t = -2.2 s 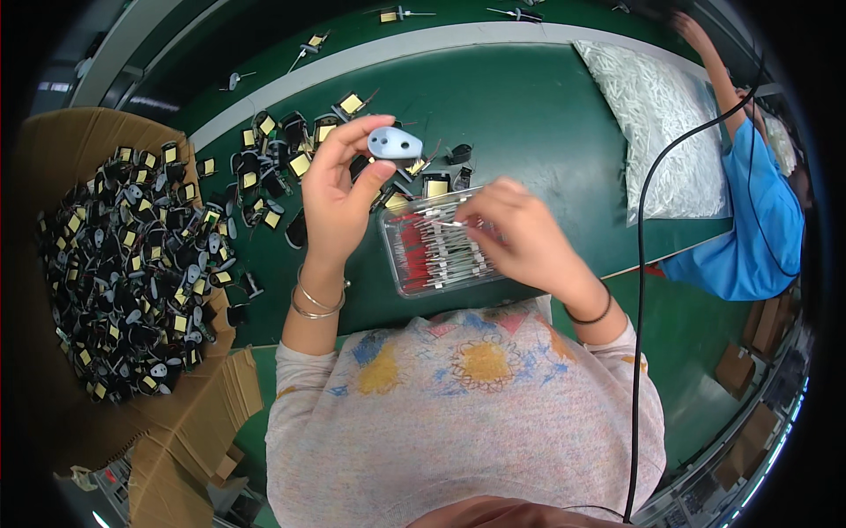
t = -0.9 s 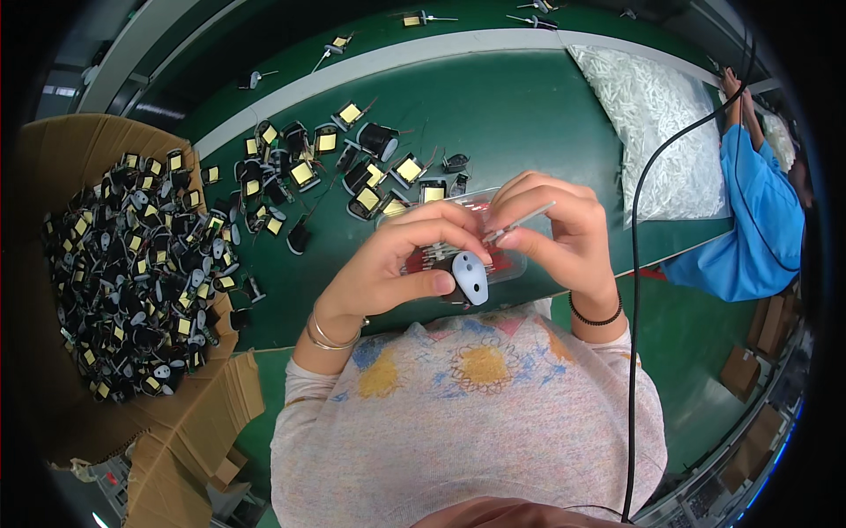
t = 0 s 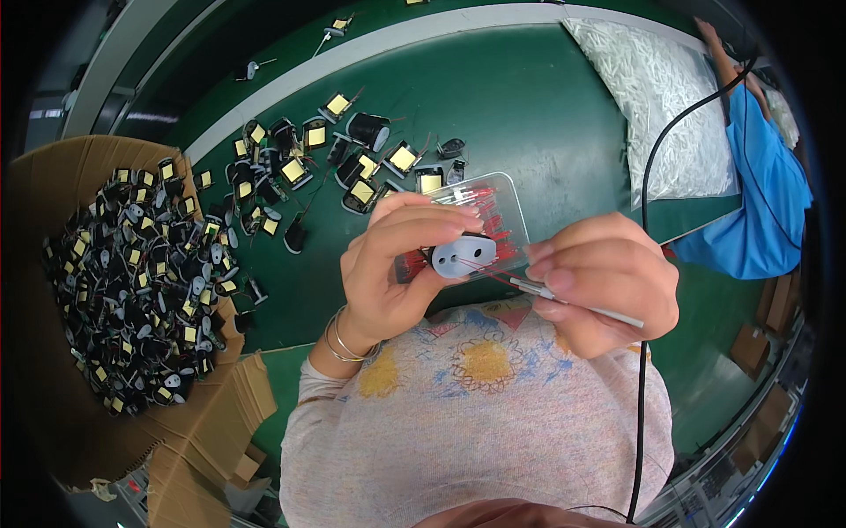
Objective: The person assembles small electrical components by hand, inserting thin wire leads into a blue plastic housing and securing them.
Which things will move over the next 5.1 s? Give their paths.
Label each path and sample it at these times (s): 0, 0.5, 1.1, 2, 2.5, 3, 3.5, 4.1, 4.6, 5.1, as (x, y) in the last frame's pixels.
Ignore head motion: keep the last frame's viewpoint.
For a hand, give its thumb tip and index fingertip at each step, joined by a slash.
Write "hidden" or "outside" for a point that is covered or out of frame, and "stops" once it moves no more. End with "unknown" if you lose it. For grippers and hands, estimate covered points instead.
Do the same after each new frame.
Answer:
black housing with blue-grey cap: (461, 256) (458, 252) (454, 256) (462, 266) (442, 260) (428, 162) (340, 11) (353, 19) stops
metal probe with red leads: (555, 296) (542, 303) (514, 299) (506, 271) (481, 269) (478, 148) outside (356, 9) stops
black housing with blue-grey cap: (368, 129) (368, 129) (368, 129) (368, 129) (368, 129) (368, 129) (368, 129) (368, 129) (368, 129) (383, 118)
left hand: (469, 263)/(451, 229) (443, 249)/(441, 237) (458, 261)/(427, 234) (464, 284)/(426, 251) (459, 273)/(423, 247) (455, 172)/(427, 155) (373, 46)/(362, 25) (384, 134)/(350, 117) (365, 139)/(355, 118) (395, 127)/(375, 99)
right hand: (517, 300)/(541, 277) (515, 297)/(528, 278) (517, 304)/(523, 296) (512, 275)/(505, 253) (497, 264)/(482, 251) (475, 178)/(471, 134) (522, 176)/(541, 117) (467, 223)/(459, 211) (464, 226)/(469, 219) (493, 212)/(508, 198)

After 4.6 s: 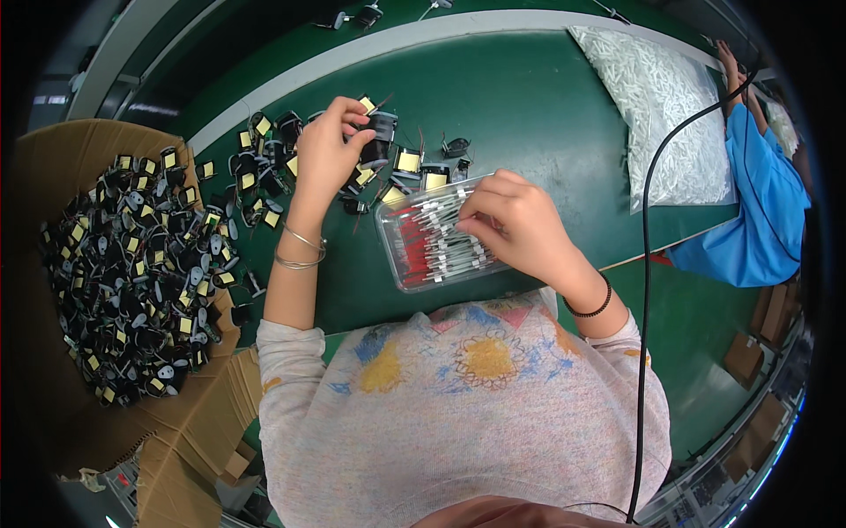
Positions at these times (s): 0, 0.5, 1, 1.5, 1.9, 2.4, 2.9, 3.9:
black housing with blue-grey cap: (379, 127) (397, 111) (400, 169) (467, 273) (465, 271) (472, 236) (475, 244) (484, 245)
metal probe with red leads: hidden (493, 206) (518, 191) (510, 211) (547, 207) (560, 228) (550, 243) (513, 288)
left hand: (372, 135)/(363, 114) (402, 125)/(384, 96) (403, 221)/(399, 156) (461, 315)/(477, 259) (462, 310)/(479, 256) (475, 250)/(456, 211) (468, 253)/(446, 219) (454, 244)/(427, 221)
right hand: (467, 224)/(473, 217) (499, 209)/(514, 197) (532, 166)/(543, 137) (520, 204)/(539, 135) (532, 225)/(538, 202) (551, 236)/(573, 209) (546, 250)/(565, 224) (504, 287)/(518, 271)

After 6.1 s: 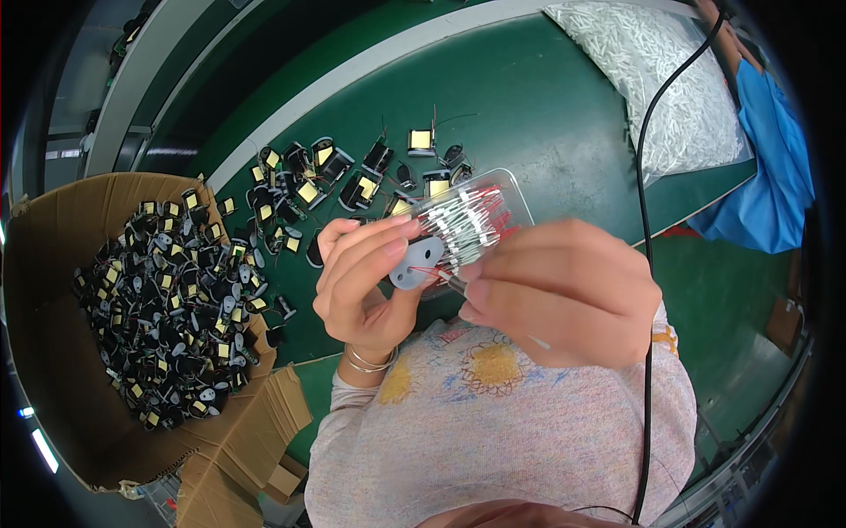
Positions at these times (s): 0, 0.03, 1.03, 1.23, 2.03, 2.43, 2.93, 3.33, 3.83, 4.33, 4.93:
black housing with blue-grey cap: (415, 263) (421, 261) (413, 258) (410, 256) (404, 254) (418, 272) (427, 270) (411, 276) (407, 273) (359, 337) (89, 490)
metal probe with red leads: (465, 289) (470, 288) (463, 306) (461, 310) (452, 298) (455, 308) (453, 306) (451, 312) (442, 307) (416, 302) (450, 254)
left hand: (439, 259)/(399, 241) (439, 259)/(398, 242) (440, 267)/(390, 256) (443, 270)/(388, 253) (431, 266)/(381, 253) (438, 272)/(384, 261) (438, 280)/(379, 264) (435, 287)/(377, 263) (438, 281)/(379, 266) (447, 301)/(402, 260) (483, 225)/(454, 206)
right hand: (489, 301)/(489, 280) (487, 302)/(488, 284) (462, 328)/(485, 314) (463, 328)/(487, 320) (455, 322)/(473, 306) (461, 324)/(470, 307) (469, 329)/(469, 313) (458, 331)/(469, 314) (458, 329)/(462, 309) (485, 259)/(479, 245) (525, 208)/(514, 204)

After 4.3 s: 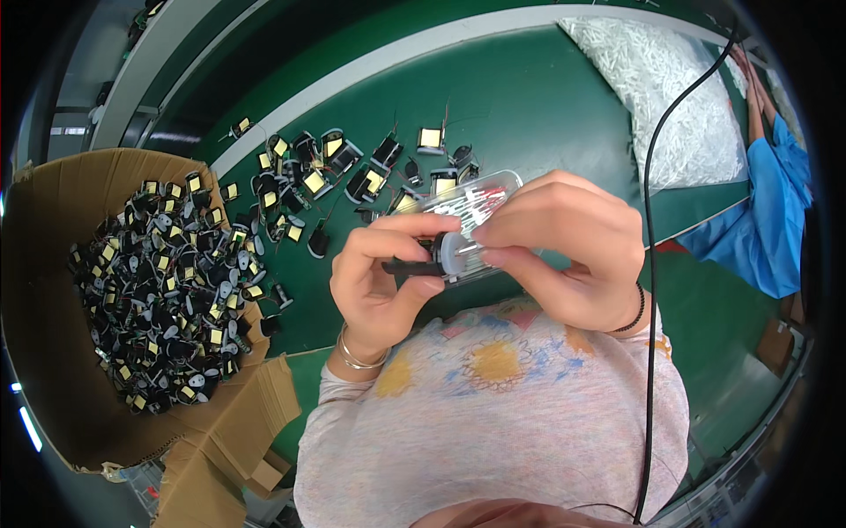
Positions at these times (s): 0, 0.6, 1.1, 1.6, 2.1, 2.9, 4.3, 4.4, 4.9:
black housing with blue-grey cap: (444, 255) (238, 290) (268, 116) (357, 26) (376, 18) stops
metal probe with red leads: (472, 247) (507, 204) (424, 63) (382, 13) (397, 7) stops
black housing with blue-grey cap: (431, 139) (431, 139) (431, 139) (431, 139) (431, 139) (436, 150) (379, 182) (364, 178) (400, 180)
metal probe with red leads: hidden hidden hidden hidden hidden hidden (501, 175) (488, 132) (496, 179)
left hand: (455, 291)/(412, 249) (493, 219)/(466, 199) (458, 115)/(454, 109) (363, 40)/(360, 34) (419, 142)/(432, 125) (424, 168)/(429, 155) (420, 198)/(395, 161) (417, 212)/(385, 156) (441, 201)/(413, 163)
right hand: (493, 252)/(491, 236) (534, 206)/(525, 200) (500, 104)/(490, 61) (491, 192)/(490, 157) (465, 242)/(460, 228) (699, 289)/(694, 273) (495, 200)/(489, 167) (486, 164)/(483, 122) (472, 203)/(489, 164)

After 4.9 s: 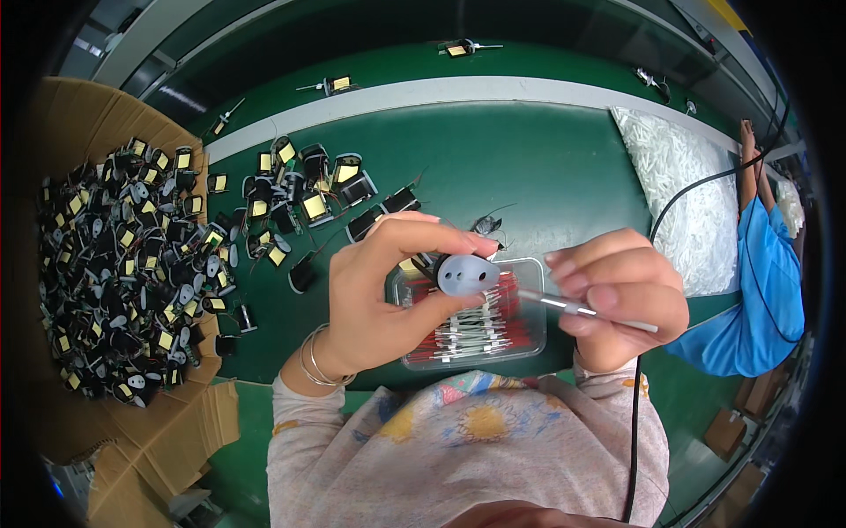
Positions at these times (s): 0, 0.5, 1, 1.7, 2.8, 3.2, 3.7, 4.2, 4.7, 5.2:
black housing with blue-grey cap: (463, 275) (485, 295) (494, 303) (516, 306) (524, 291) (526, 293) (557, 303) (551, 312) (540, 285) (392, 60)
metal probe with red leads: (575, 308) (579, 338) (545, 357) (562, 348) (540, 363) (535, 363) (616, 310) (697, 342) (623, 299) (426, 58)
left hand: (476, 290)/(466, 245) (475, 298)/(465, 259) (463, 295)/(457, 269) (460, 299)/(448, 274) (456, 296)/(425, 268) (455, 296)/(424, 269) (468, 299)/(448, 267) (468, 301)/(441, 290) (462, 261)/(434, 236) (396, 70)/(392, 63)
right hand: (533, 320)/(579, 294) (538, 335)/(576, 322) (509, 363)/(544, 361) (509, 355)/(544, 346) (492, 378)/(516, 377) (495, 382)/(515, 382) (514, 310)/(521, 296) (520, 322)/(514, 278) (495, 246)/(486, 233) (531, 186)/(564, 110)

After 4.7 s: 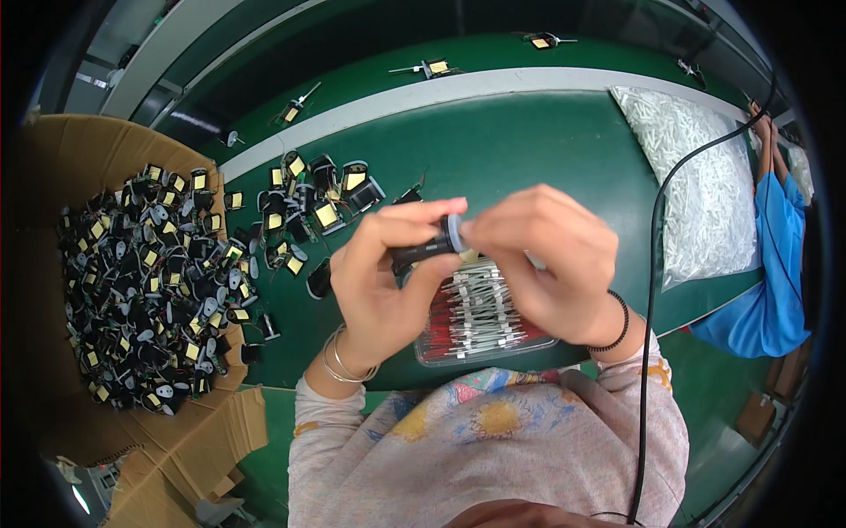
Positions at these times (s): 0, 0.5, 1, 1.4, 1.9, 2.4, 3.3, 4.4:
black housing with blue-grey cap: (436, 242) (386, 69) (406, 94) stops
metal probe with red leads: (471, 232) (417, 63) (430, 87) stops
black housing with blue-grey cap: (495, 220) (495, 220) (503, 221) (483, 207) (432, 164) (400, 250) (463, 286) (491, 262)
metal probe with red leads: hidden hidden hidden hidden hidden (507, 249) (544, 233) (597, 267)
left hand: (461, 253)/(430, 231) (394, 77)/(390, 70) (491, 227)/(502, 212) (484, 208)/(488, 198) (442, 168)/(443, 129) (428, 269)/(438, 201) (482, 345)/(494, 273) (487, 265)/(488, 240)
right hand: (492, 236)/(479, 223) (526, 174)/(551, 95) (552, 289)/(547, 264) (533, 301)/(522, 285) (503, 297)/(494, 291) (546, 249)/(540, 231) (528, 245)/(521, 208) (581, 272)/(600, 252)

